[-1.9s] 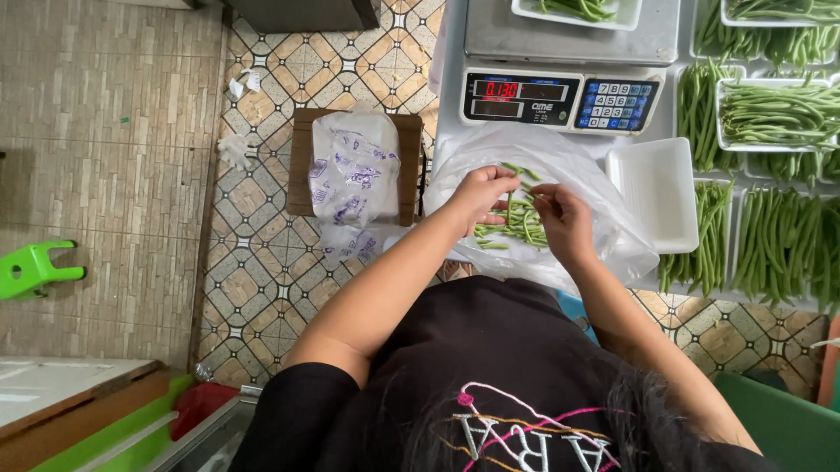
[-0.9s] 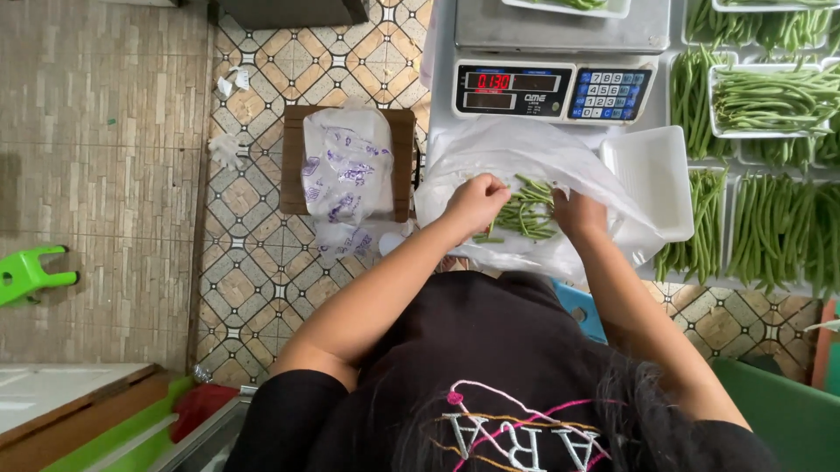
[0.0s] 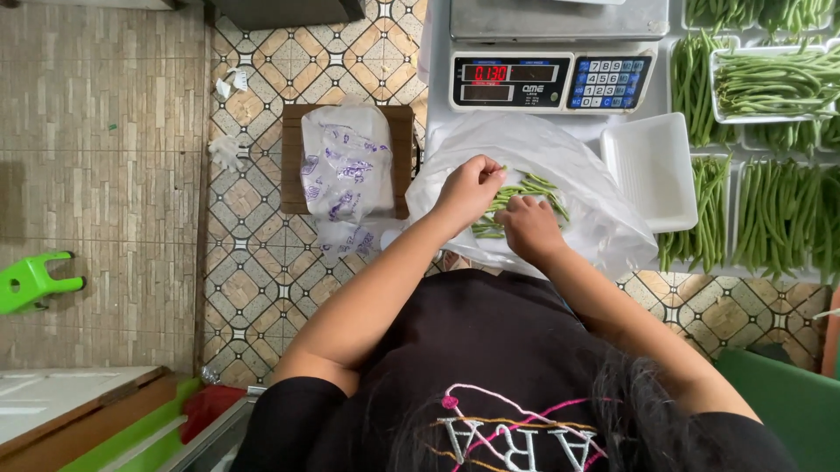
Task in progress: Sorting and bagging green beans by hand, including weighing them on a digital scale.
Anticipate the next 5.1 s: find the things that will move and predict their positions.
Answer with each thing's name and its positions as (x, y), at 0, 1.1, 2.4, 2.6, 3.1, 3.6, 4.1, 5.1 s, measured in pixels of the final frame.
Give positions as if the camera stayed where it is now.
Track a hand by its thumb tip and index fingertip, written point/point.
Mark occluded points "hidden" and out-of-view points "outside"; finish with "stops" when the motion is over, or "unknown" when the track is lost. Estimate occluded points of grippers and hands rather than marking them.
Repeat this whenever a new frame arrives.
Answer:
bunch of green beans: (499, 220) (498, 163) (491, 188) (490, 191) (478, 183) (466, 195) (505, 200) (488, 174)
left hand: (502, 175)/(501, 176) (522, 159)/(518, 159) (489, 173)/(499, 169) (486, 177)/(494, 169) (476, 172)/(484, 162) (466, 178)/(473, 169) (493, 190)/(497, 178) (484, 161)/(494, 153)
right hand: (509, 225)/(504, 225) (498, 231)/(503, 227) (522, 194)/(523, 192) (522, 202)/(525, 196) (509, 189)/(511, 176) (527, 181)/(528, 176) (514, 214)/(513, 212) (541, 199)/(538, 190)

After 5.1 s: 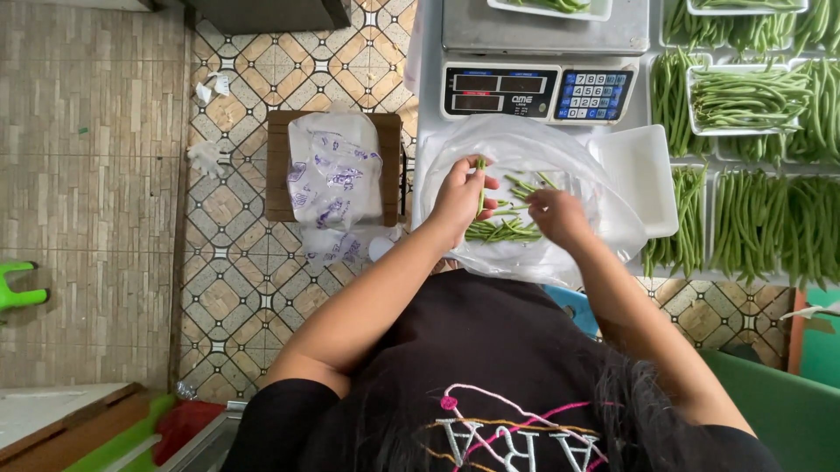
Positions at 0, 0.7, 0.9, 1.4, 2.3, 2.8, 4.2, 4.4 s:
bunch of green beans: (480, 185) (477, 213) (471, 218) (472, 202) (467, 195) (471, 202) (479, 210) (478, 207)
left hand: (477, 172)/(486, 164) (478, 198)/(489, 192) (475, 204)/(470, 187) (469, 203)/(479, 197) (464, 196)/(479, 194) (466, 205)/(480, 204) (478, 196)/(490, 189) (477, 193)/(489, 186)
right hand: (530, 208)/(526, 200) (496, 236)/(492, 236) (504, 217)/(498, 211) (504, 227)/(500, 227) (531, 199)/(538, 191) (528, 227)/(514, 226) (515, 222)/(511, 218) (520, 216)/(513, 210)

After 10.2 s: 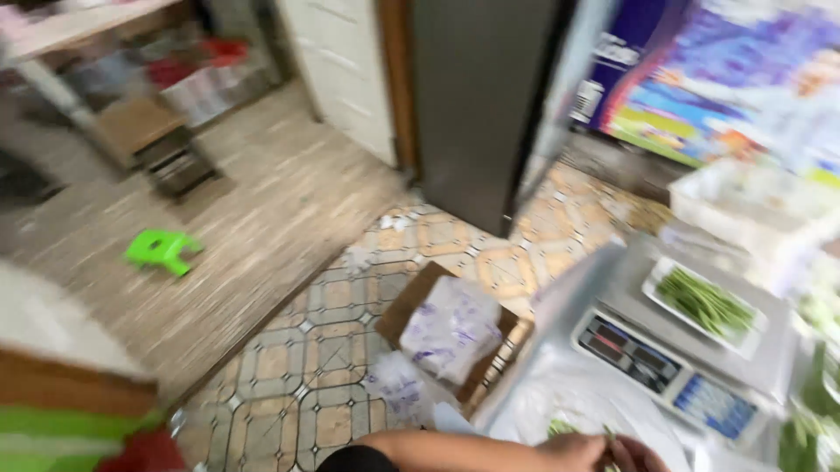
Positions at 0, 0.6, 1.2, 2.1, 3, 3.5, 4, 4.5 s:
bunch of green beans: (609, 452) (644, 414) (636, 430) (648, 415) (619, 434) (608, 463) (600, 440) (594, 440)
left hand: outside/(613, 460) (648, 425)/(633, 424) (641, 437)/(634, 441) (650, 424)/(654, 403) (625, 440)/(619, 447) (616, 458)/(625, 464) (608, 430)/(617, 439) (605, 430)/(614, 440)
right hand: (605, 435)/(608, 426) outside outside outside outside outside/(650, 470) outside outside

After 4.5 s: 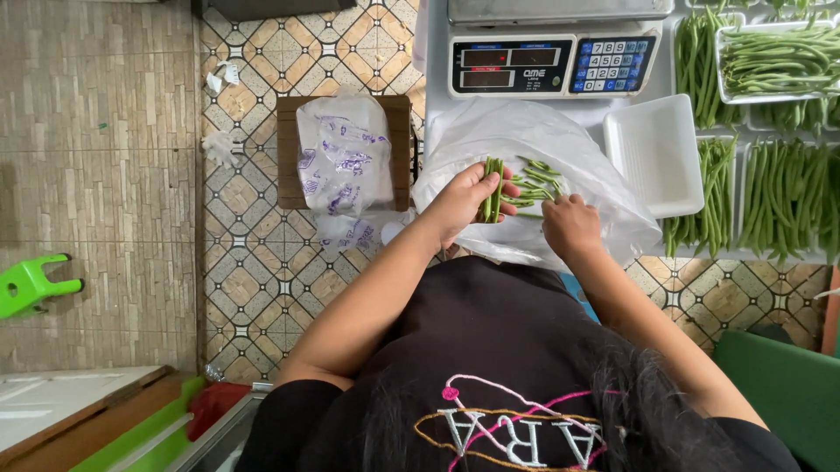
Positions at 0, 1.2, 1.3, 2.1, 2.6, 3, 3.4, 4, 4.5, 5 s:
bunch of green beans: (492, 189) (539, 178) (536, 181) (554, 170) (564, 124) (572, 89) (541, 19) outside outside outside
left hand: (497, 173)/(510, 174) (538, 187)/(547, 187) (541, 192)/(549, 184) (565, 178)/(572, 175) (559, 169)/(591, 119) (572, 107)/(564, 92) (587, 72)/outside outside outside outside
right hand: (550, 219)/(551, 215) (545, 190)/(565, 168) (543, 187)/(563, 168) (559, 195)/(550, 192) (590, 166)/(583, 176) (578, 90)/(584, 107) (579, 65)/(583, 74) outside outside outside

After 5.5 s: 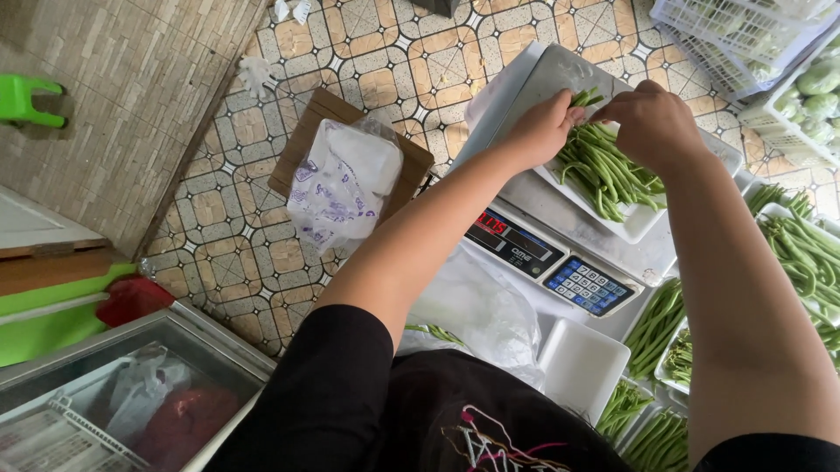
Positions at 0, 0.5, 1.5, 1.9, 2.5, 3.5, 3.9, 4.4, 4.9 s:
bunch of green beans: (584, 102) (588, 103) (638, 124) (645, 138) (642, 144) (623, 139) stops
left hand: (580, 112)/(575, 118) (579, 111)/(577, 109) (612, 118)/(616, 111) (610, 129)/(618, 125) (603, 120)/(603, 129) (603, 105)/(617, 113) (541, 123)/(535, 113) (548, 141)/(540, 129) (503, 152)/(504, 133)
right hand: (636, 127)/(590, 118) (636, 128)/(589, 120) (649, 140)/(630, 133) (653, 157)/(630, 145) (669, 156)/(644, 147) (726, 166)/(711, 134) (673, 272)/(695, 232) (659, 263)/(678, 219) (674, 297)/(697, 265)

